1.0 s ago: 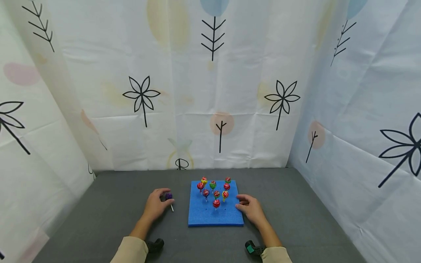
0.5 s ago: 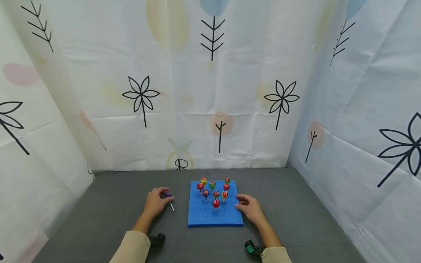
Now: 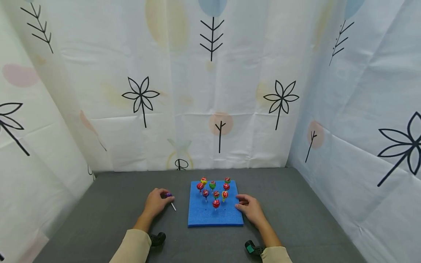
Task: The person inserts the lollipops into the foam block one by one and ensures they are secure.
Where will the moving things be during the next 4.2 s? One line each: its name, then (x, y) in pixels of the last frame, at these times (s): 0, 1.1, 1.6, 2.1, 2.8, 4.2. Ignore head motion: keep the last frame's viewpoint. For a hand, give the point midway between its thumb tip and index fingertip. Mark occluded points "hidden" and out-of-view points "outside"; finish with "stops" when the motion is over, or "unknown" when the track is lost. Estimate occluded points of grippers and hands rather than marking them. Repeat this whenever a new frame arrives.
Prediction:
purple lollipop with white stick: (170, 199) (172, 198) (178, 194) (183, 194) (192, 199) hidden
left hand: (169, 198) (171, 195) (177, 191) (183, 191) (192, 195) unknown

